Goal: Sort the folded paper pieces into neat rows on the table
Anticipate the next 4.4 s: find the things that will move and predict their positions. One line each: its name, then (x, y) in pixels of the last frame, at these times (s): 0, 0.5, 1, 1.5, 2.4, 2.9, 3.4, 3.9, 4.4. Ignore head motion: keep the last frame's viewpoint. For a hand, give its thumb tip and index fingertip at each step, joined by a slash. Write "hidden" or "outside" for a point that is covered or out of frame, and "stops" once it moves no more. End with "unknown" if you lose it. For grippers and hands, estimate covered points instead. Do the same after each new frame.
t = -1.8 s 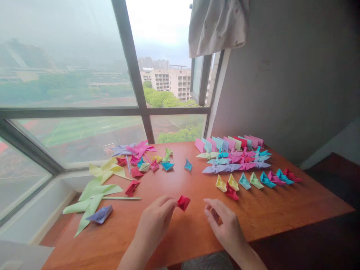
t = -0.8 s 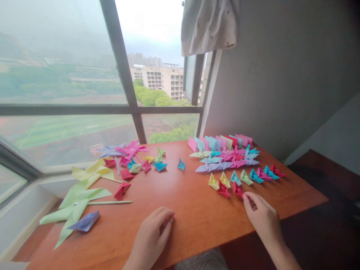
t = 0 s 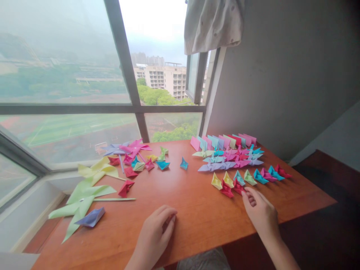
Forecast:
red paper boat: (126, 188) (129, 186) (131, 185) (173, 208) (190, 222) (257, 187) (250, 188) stops
left hand: (173, 218)/(178, 219) (137, 190)/(137, 185) (130, 187)/(132, 184) (172, 203)/(174, 204) (181, 221)/(186, 221) (180, 219)/(184, 220) (179, 220)/(184, 221) (177, 212)/(182, 211) (182, 173)/(181, 171)
right hand: (244, 193)/(245, 190) (211, 209)/(207, 207) (211, 210)/(205, 209) (210, 210)/(204, 209) (200, 223)/(195, 223) (266, 198)/(264, 195) (258, 193)/(255, 190) (241, 200)/(236, 195) (207, 208)/(200, 206)

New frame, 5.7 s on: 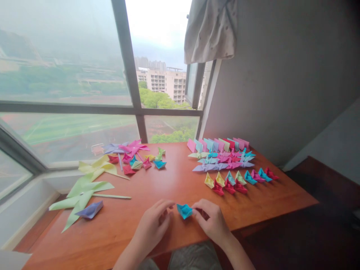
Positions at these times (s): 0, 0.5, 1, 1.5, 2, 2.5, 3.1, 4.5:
blue paper boat: (184, 211) (253, 186) (251, 187) stops
purple paper boat: (91, 211) (91, 211) (91, 211) (91, 211) (91, 211) (101, 208) (183, 218) (260, 185)
left hand: (170, 212)/(177, 208) (172, 214)/(174, 213) (171, 214)/(174, 213) (161, 211)/(165, 210) (82, 212)/(79, 206) (95, 213)/(92, 211) (174, 219)/(181, 219) (169, 214)/(172, 215)
right hand: (194, 210)/(192, 213) (262, 196)/(261, 193) (257, 192)/(256, 190) (253, 195)/(252, 190) (213, 203)/(208, 200) (211, 203)/(207, 200) (193, 220)/(187, 221) (267, 190)/(268, 186)

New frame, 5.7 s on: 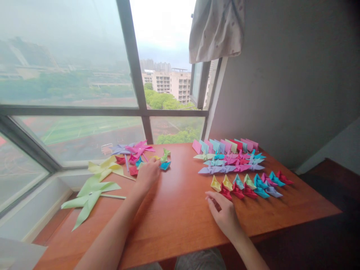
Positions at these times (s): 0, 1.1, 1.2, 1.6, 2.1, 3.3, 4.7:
blue paper boat: (165, 166) (167, 163) (168, 163) (169, 163) (181, 177) (265, 187) (283, 189)
left hand: (158, 167)/(160, 167) (162, 167)/(164, 167) (163, 166)/(164, 167) (165, 168)/(166, 170) (174, 179)/(176, 182) (171, 207)/(177, 207) (166, 196)/(170, 194)
right hand: (210, 200)/(205, 196) (210, 200)/(205, 198) (210, 200)/(205, 198) (210, 200)/(205, 198) (210, 199)/(206, 196) (281, 200)/(278, 196) (264, 194)/(262, 189)

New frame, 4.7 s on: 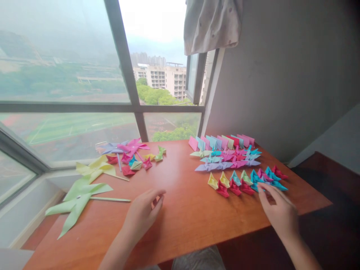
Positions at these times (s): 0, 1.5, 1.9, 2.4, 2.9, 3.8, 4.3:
pink paper boat: (147, 164) (189, 213) (194, 214) (295, 183) (288, 184) stops
left hand: (161, 197)/(166, 194) (176, 215)/(183, 217) (174, 216)/(181, 209) (173, 218)/(180, 215) (174, 217)/(179, 214) (167, 205)/(173, 203) (131, 172)/(131, 168)
right hand: (261, 191)/(259, 186) (200, 211)/(194, 206) (206, 215)/(200, 218) (309, 190)/(307, 187) (296, 185)/(295, 184) (227, 192)/(222, 188) (202, 206)/(194, 201)

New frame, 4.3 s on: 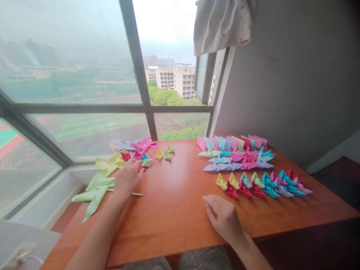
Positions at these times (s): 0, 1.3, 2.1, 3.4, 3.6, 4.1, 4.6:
red paper boat: (139, 167) (200, 208) (230, 204) stops
pale green paper boat: (147, 163) (147, 163) (147, 163) (147, 163) (147, 163) (159, 169) (174, 178)
left hand: (142, 168)/(142, 165) (186, 207)/(190, 203) (177, 208)/(180, 209) (157, 176)/(158, 173) (147, 167)/(148, 161) (149, 165)/(152, 163) (170, 178)/(175, 178)
right hand: (210, 205)/(201, 199) (212, 217)/(206, 215) (238, 216)/(235, 211) (203, 213)/(198, 210) (201, 211)/(195, 208) (202, 211)/(195, 208) (202, 208)/(197, 203)

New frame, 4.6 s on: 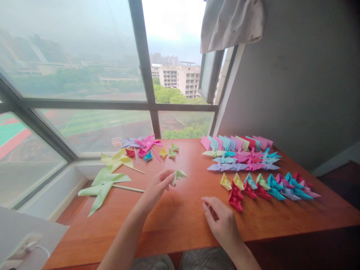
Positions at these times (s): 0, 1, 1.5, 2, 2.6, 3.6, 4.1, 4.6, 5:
pale green paper boat: (179, 175) (201, 220) (256, 203) (249, 201) stops
blue paper boat: (148, 157) (148, 157) (148, 157) (148, 157) (148, 157) (148, 157) (152, 157) (191, 205) (188, 215)
left hand: (176, 175)/(180, 176) (192, 213)/(194, 216) (188, 211)/(191, 210) (188, 211)/(191, 212) (188, 212)/(190, 213) (148, 159)/(149, 159) (147, 161)/(149, 160) (179, 207)/(186, 209) (177, 211)/(183, 215)
right hand: (207, 207)/(201, 202) (214, 223)/(208, 223) (267, 215)/(266, 212) (257, 210)/(257, 207) (255, 208)/(254, 204) (201, 211)/(196, 209) (203, 211)/(196, 210) (203, 207)/(200, 199) (199, 214)/(195, 214)

